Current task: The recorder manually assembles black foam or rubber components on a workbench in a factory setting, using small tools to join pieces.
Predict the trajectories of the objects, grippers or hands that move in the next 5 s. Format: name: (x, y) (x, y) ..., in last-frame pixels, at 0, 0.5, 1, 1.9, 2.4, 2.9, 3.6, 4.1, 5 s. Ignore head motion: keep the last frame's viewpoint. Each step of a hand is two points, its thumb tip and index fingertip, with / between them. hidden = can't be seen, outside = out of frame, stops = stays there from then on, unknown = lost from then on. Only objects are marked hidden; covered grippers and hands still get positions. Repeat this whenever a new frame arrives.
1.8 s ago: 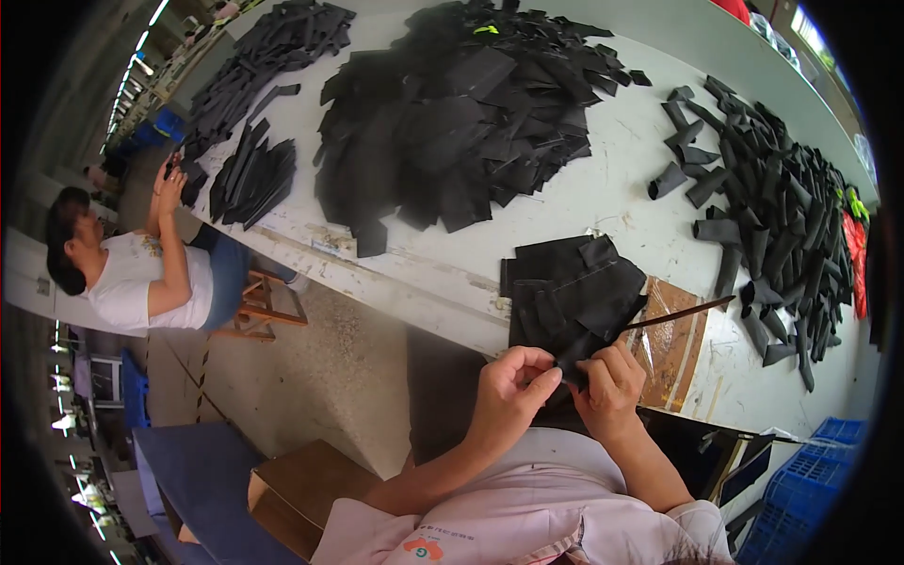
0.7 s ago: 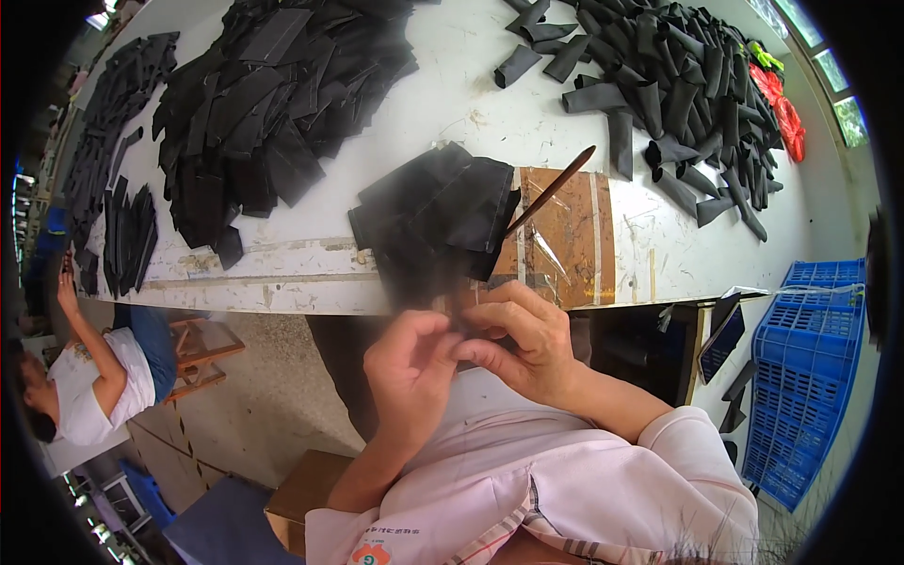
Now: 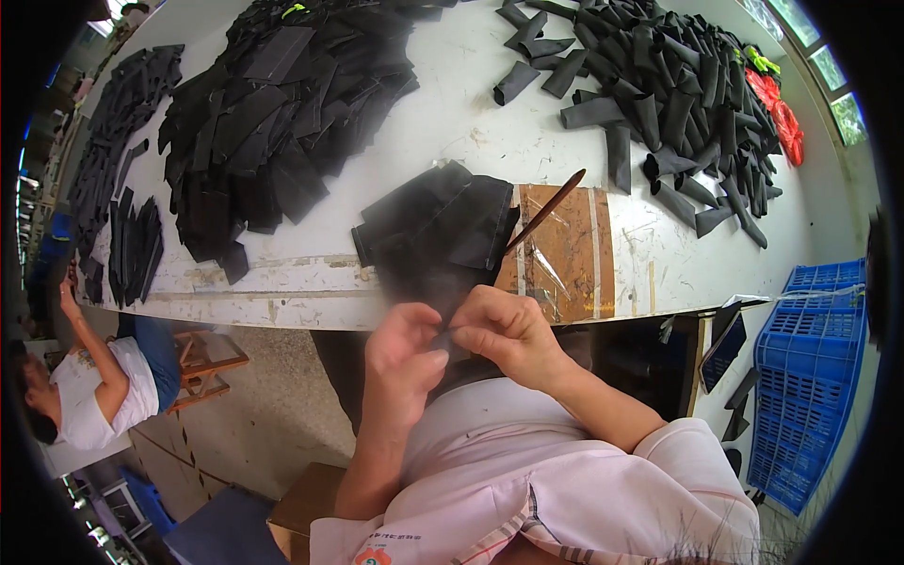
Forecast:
black fabric sleeve: (446, 331) (458, 329) (478, 329) (507, 185) (565, 220) (500, 216) (514, 202) (527, 216) (591, 196)
left hand: (440, 355)/(430, 316) (441, 349)/(432, 301) (473, 337)/(463, 318) (463, 177)/(485, 154) (530, 205)/(525, 161) (460, 202)/(496, 169) (507, 212)/(503, 204) (513, 222)/(513, 215) (566, 216)/(557, 209)
right hand: (460, 334)/(460, 329) (465, 320)/(471, 333) (479, 335)/(491, 326) (534, 155)/(535, 188) (543, 170)/(531, 190) (514, 186)/(514, 215) (524, 239)/(556, 218) (517, 249)/(546, 242) (559, 217)/(577, 243)

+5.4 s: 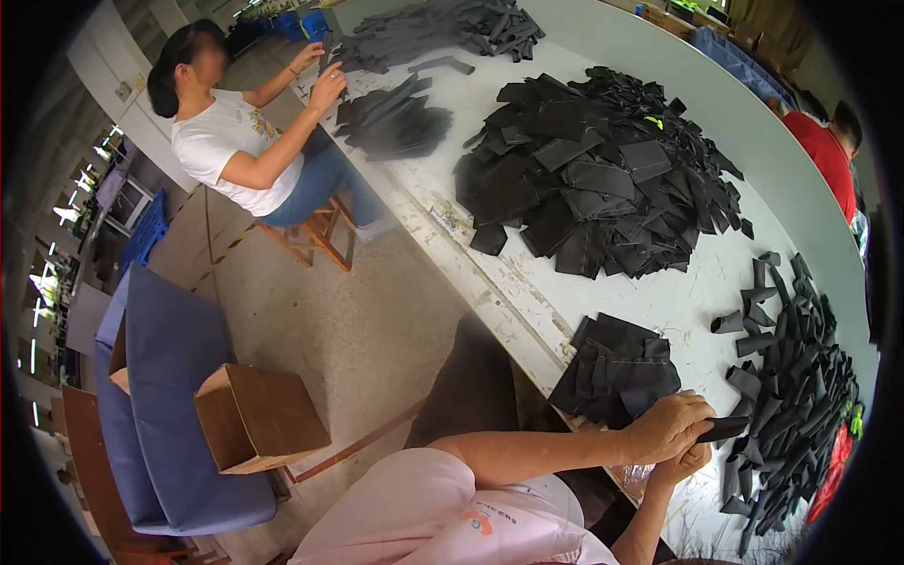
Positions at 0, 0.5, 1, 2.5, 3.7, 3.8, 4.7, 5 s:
black fabric sleeve: (722, 428) (722, 428) (723, 427) (704, 433) (689, 409) (698, 419) hidden hidden
black fabric sleeve: hidden hidden hidden hidden hidden hidden (608, 340) (608, 278)
left hand: (706, 427)/(706, 420) (707, 423)/(699, 422) (705, 423)/(698, 422) (704, 421)/(719, 421) (719, 394)/(718, 391) (717, 410)/(718, 403) (601, 314)/(598, 308) (587, 275)/(583, 271)
right hand: (692, 426)/(679, 443) (700, 426)/(682, 440) (698, 425)/(685, 431) (678, 430)/(689, 423) (657, 422)/(666, 437) (663, 428)/(672, 440) (634, 444)/(630, 450) (630, 446)/(628, 453)

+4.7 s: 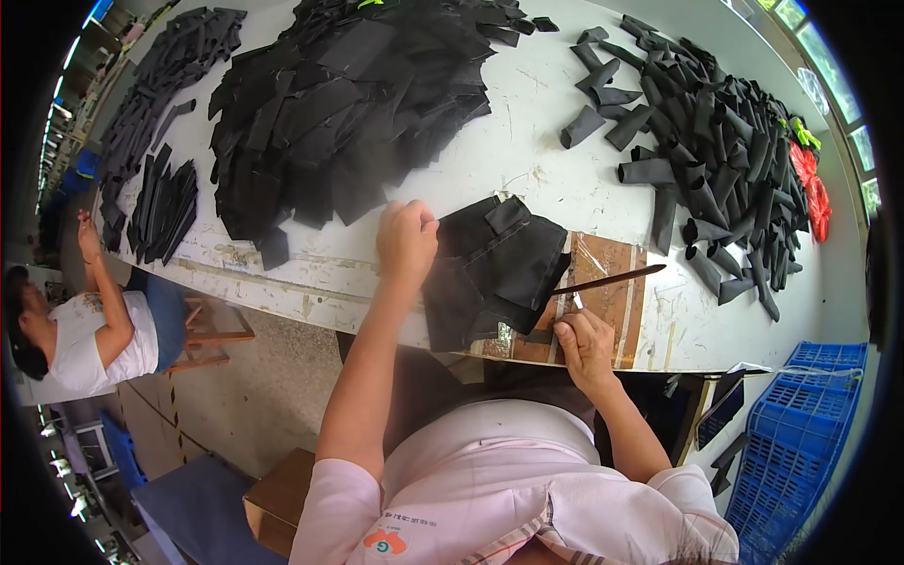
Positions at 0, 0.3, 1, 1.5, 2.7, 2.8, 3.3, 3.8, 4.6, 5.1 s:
black fabric sleeve: (459, 240) (392, 196) (490, 319) (461, 335) (487, 326) (477, 328) (472, 343) (481, 348) (475, 343) (485, 343)
left hand: (431, 223)/(423, 220) (368, 212)/(362, 212) (419, 363)/(420, 334) (439, 357)/(444, 341) (454, 339)/(457, 335) (445, 343)/(449, 339) (464, 357)/(457, 347) (476, 356)/(471, 344) (465, 354)/(463, 340) (476, 350)/(469, 339)
right hand: (562, 323)/(565, 329) (559, 327)/(565, 332) (474, 315)/(470, 306) (473, 299)/(462, 296) (509, 309)/(501, 312) (518, 303)/(514, 321) (480, 403)/(502, 358) (482, 356)/(487, 343) (486, 353)/(480, 345) (500, 347)/(494, 339)

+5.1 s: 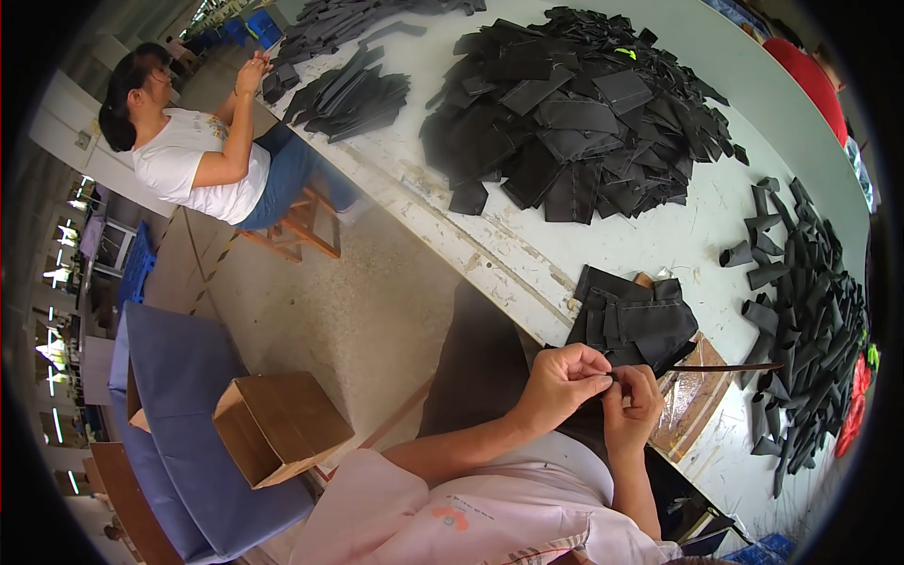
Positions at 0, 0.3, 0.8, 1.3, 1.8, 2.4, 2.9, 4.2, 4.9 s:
black fabric sleeve: (612, 376) (616, 388) (632, 373) (633, 433) (636, 405) (718, 471) (739, 357) (756, 363) (760, 356)
left hand: (606, 377)/(606, 365) (618, 400)/(627, 378) (613, 366)/(624, 357) (610, 452)/(640, 419) (633, 397)/(635, 385) (729, 446)/(756, 406) (733, 341)/(742, 325) (751, 346)/(752, 351) (742, 337)/(747, 328)
right hand: (615, 386)/(617, 377) (626, 386)/(627, 387) (649, 381)/(639, 383) (652, 416)/(634, 415) (655, 398)/(656, 398) (748, 438)/(735, 440) (749, 348)/(737, 358) (758, 372)/(752, 353) (757, 368)/(752, 344)

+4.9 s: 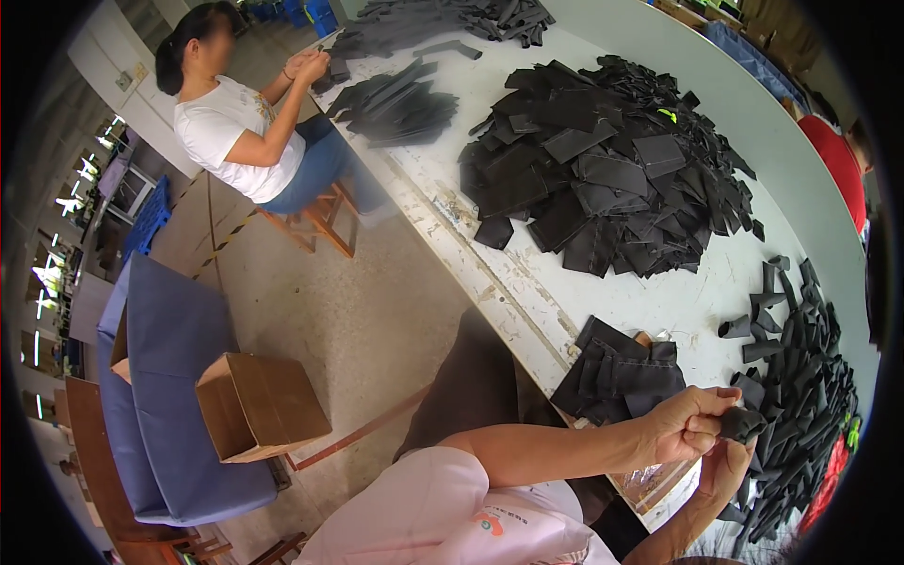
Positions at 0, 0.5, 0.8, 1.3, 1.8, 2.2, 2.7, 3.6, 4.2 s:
black fabric sleeve: (740, 424) (725, 445) (719, 451) (722, 450) (701, 419) (695, 441) (709, 441) (702, 421) (695, 418)
left hand: (727, 404)/(733, 397) (720, 420)/(728, 410) (711, 433)/(719, 419) (713, 425)/(717, 422) (696, 397)/(710, 395) (706, 423)/(715, 406) (712, 426)/(723, 420) (717, 440)/(719, 430) (713, 396)/(715, 400)
right hand: (736, 435)/(736, 412) (729, 416)/(713, 426) (724, 426)/(706, 434) (729, 432)/(720, 438) (719, 413)/(700, 424) (718, 417)/(698, 422) (722, 431)/(713, 425) (676, 428)/(679, 424) (668, 429)/(674, 440)

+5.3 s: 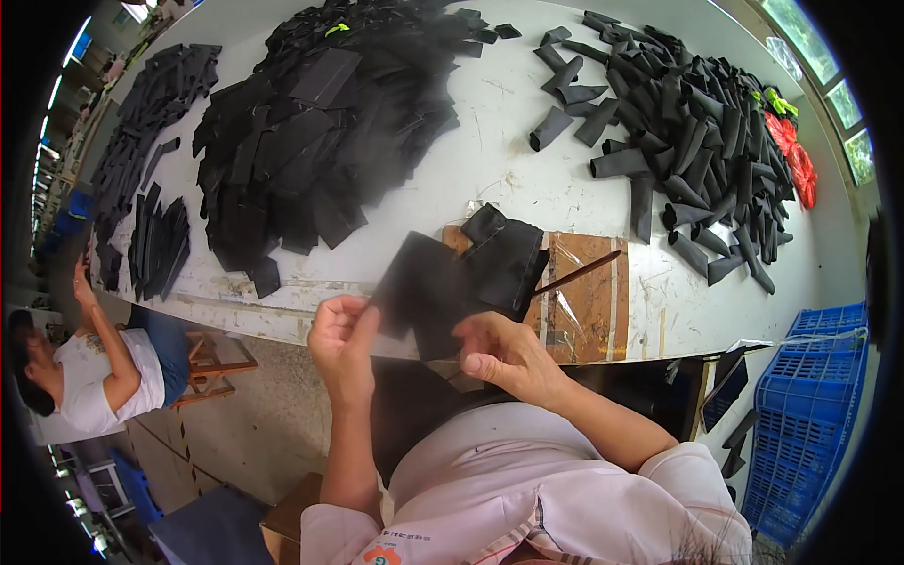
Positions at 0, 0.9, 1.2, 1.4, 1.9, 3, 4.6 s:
black fabric sleeve: (412, 282) (448, 345) (437, 347) (411, 342) (387, 319) (480, 367) (571, 266)
left hand: (367, 310)/(360, 305) (416, 363)/(423, 366) (412, 361)/(415, 361) (399, 366)/(396, 367) (410, 363)/(397, 354) (471, 398)/(480, 328) (542, 248)/(564, 224)
right hand: (463, 353)/(466, 351) (461, 342)/(456, 324) (467, 337)/(451, 317) (442, 379)/(438, 329) (439, 359)/(432, 348) (482, 333)/(485, 337) (583, 239)/(580, 268)

